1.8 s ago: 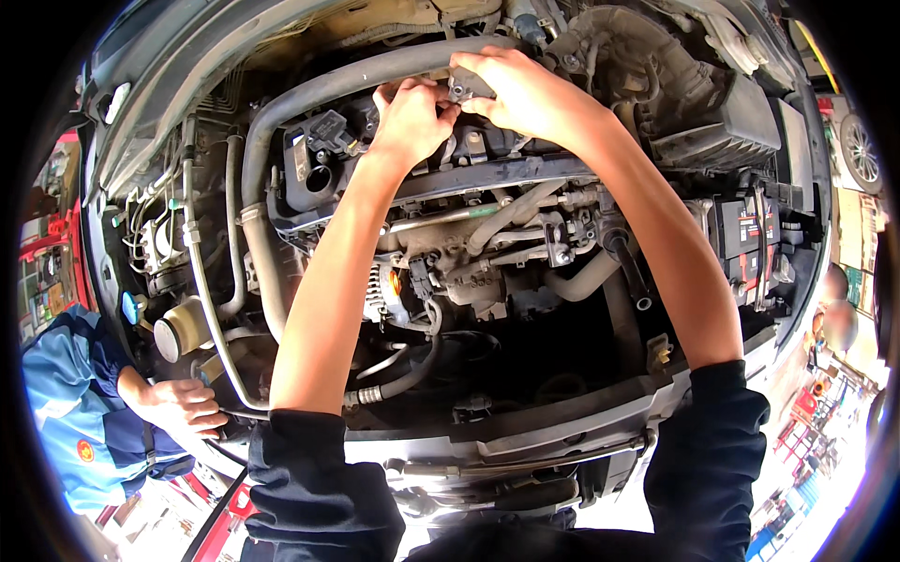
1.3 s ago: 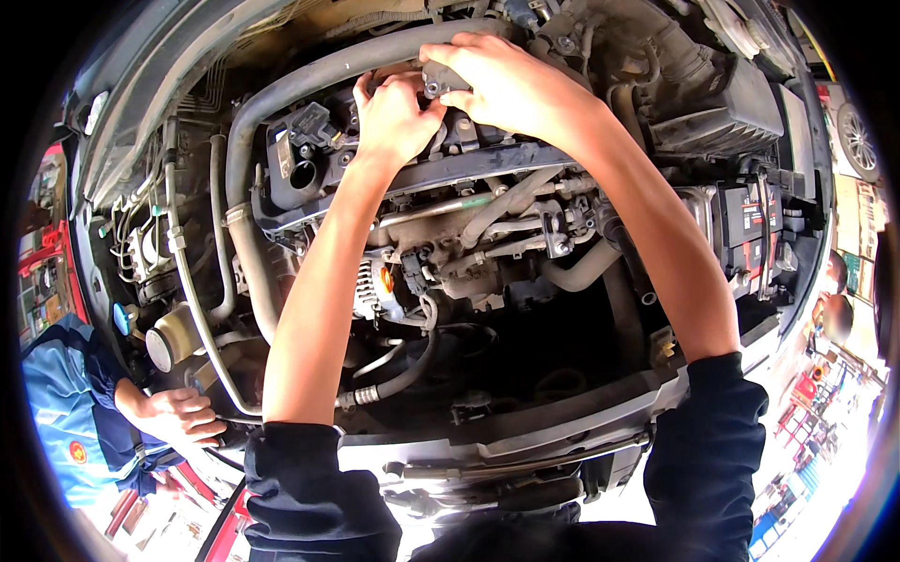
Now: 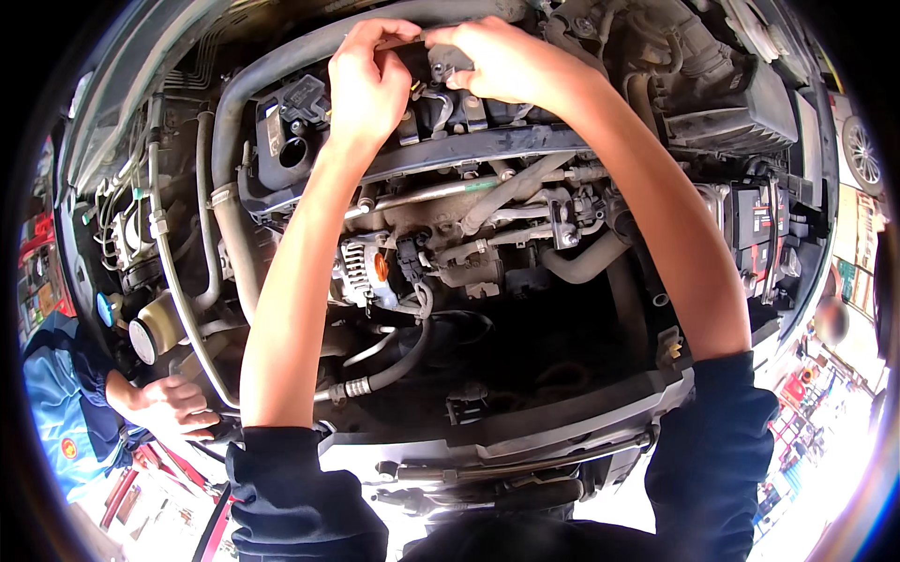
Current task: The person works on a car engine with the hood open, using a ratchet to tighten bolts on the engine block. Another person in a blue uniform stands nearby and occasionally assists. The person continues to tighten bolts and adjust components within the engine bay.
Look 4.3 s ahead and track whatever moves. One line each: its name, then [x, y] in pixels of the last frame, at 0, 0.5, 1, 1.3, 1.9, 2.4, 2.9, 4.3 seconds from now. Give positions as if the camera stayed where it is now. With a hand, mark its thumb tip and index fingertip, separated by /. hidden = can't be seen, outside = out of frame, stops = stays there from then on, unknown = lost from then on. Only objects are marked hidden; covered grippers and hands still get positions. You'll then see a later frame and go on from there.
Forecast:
black ignition coil: [641, 256] [641, 256] [641, 256] [647, 245] [691, 112] [644, 65] [621, 46] hidden
left hand: [385, 53]/[408, 26] [438, 66]/[428, 56] [442, 71]/[432, 69] [459, 74]/[458, 56] [545, 19]/[563, 51] [557, 33]/[566, 59] [524, 57]/[516, 34] [497, 69]/[480, 64]
right hand: [451, 73]/[431, 36] [449, 56]/[447, 42] [547, 54]/[533, 45] [621, 251]/[623, 196] [640, 158]/[670, 93] [619, 78]/[652, 60] [583, 62]/[633, 38] [510, 50]/[521, 0]

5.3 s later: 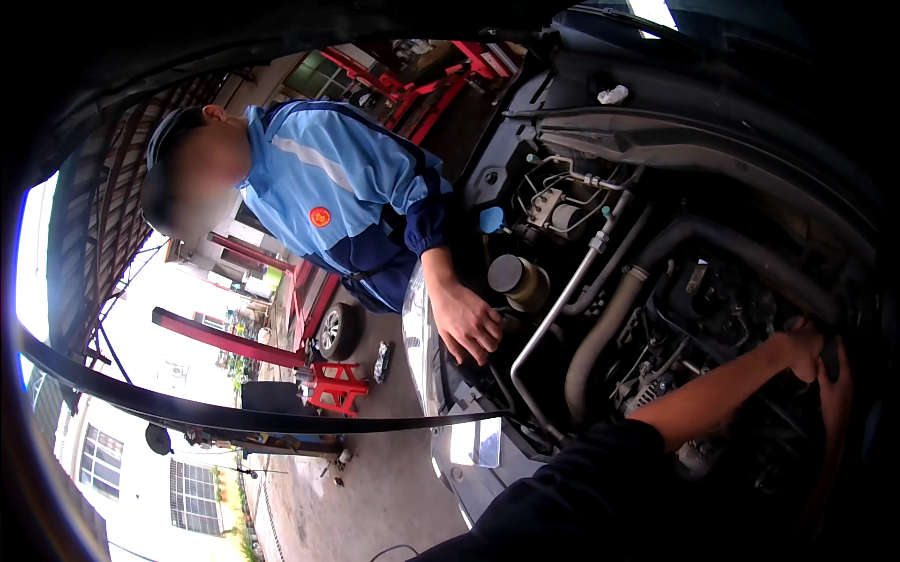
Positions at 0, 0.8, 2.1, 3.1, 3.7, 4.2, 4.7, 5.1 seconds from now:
left hand: [807, 365]/[821, 344] [809, 348]/[792, 335] [750, 310]/[756, 281] [752, 304]/[753, 292] [725, 270]/[720, 265] [725, 271]/[715, 262] [737, 271]/[733, 253] [724, 279]/[720, 261]
right hand: [821, 360]/[838, 337] [815, 370]/[824, 341] [758, 323]/[772, 294] [762, 324]/[760, 321] [719, 286]/[731, 274] [722, 287]/[726, 281] [728, 284]/[741, 260] [720, 293]/[731, 267]

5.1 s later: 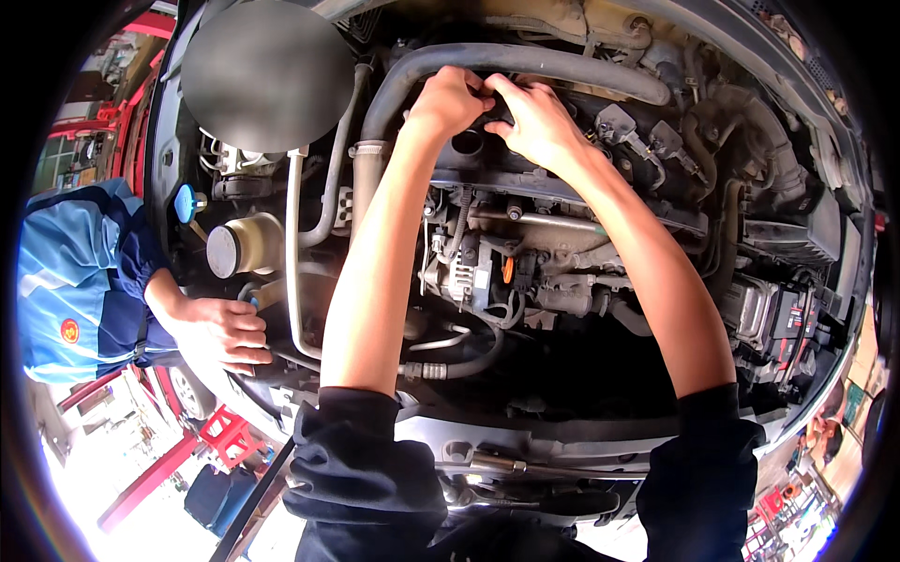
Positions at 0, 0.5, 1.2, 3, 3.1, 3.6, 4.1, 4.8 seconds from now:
left hand: [491, 105]/[477, 89] [496, 99]/[475, 90] [489, 97]/[455, 88] [458, 108]/[456, 96] [456, 113]/[455, 99] [454, 116]/[452, 105] [461, 109]/[455, 98] [472, 109]/[465, 103]
right hand: [490, 121]/[492, 87] [493, 122]/[499, 92] [483, 128]/[491, 99] [648, 359]/[649, 346] [649, 358]/[649, 346] [646, 360]/[649, 343] [649, 358]/[648, 344] [637, 359]/[636, 348]

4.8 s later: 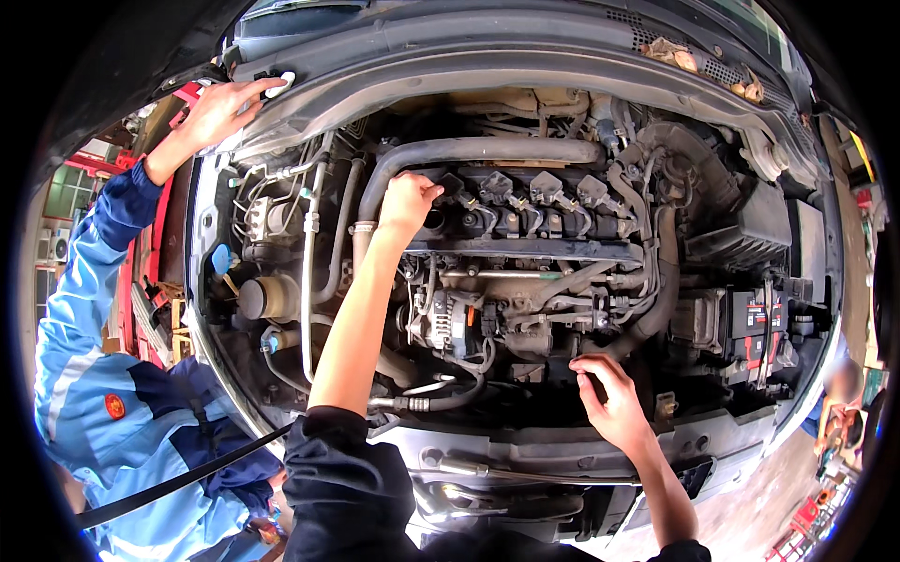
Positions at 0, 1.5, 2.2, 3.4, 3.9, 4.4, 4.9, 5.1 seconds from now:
small metal bolt: [440, 191] hidden hidden [465, 192] [476, 186] [484, 193] [479, 192] hidden
left hand: [437, 192]/[432, 187] [416, 40]/[403, 48] [428, 40]/[429, 39] [464, 185]/[463, 177] [475, 182]/[474, 176] [475, 193]/[484, 188] [484, 192]/[474, 187] [485, 186]/[468, 183]

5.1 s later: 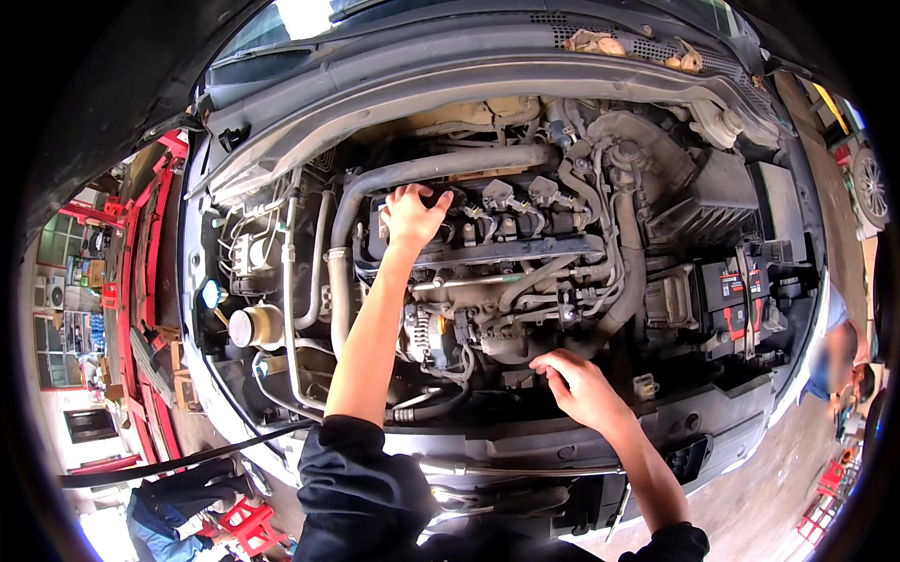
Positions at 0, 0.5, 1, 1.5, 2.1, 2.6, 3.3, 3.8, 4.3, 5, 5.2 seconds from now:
left hand: [443, 203]/[428, 202] [436, 201]/[420, 204] [430, 196]/[412, 194] [426, 206]/[430, 206] [442, 205]/[424, 203] [439, 210]/[432, 201] [367, 80]/[341, 84] [340, 77]/[329, 90] [370, 76]/[348, 80] [466, 196]/[464, 190] [466, 194]/[466, 188]
right hand: [551, 373]/[539, 365] [546, 371]/[539, 363] [544, 381]/[539, 366] [549, 384]/[538, 365] [544, 378]/[540, 367] [552, 375]/[545, 367] [545, 386]/[544, 369] [537, 386]/[538, 370] [541, 385]/[541, 371] [537, 376]/[535, 361] [540, 377]/[536, 362]

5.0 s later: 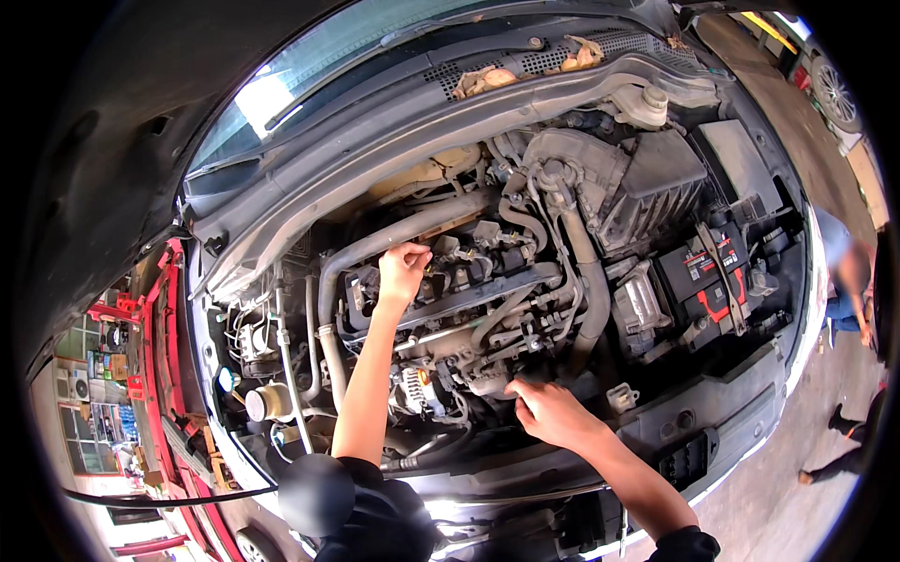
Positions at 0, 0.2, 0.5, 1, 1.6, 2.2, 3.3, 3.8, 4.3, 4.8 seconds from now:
small metal bolt: hidden hidden hidden hidden hidden hidden hidden hidden [455, 231] [474, 239]
left hand: [428, 255]/[426, 250] [429, 252]/[428, 247] [429, 251]/[429, 244] [439, 260]/[440, 253] [432, 257]/[438, 255] [437, 254]/[431, 248] [350, 147]/[345, 149] [342, 146]/[333, 151] [448, 214]/[436, 218] [476, 230]/[468, 229]

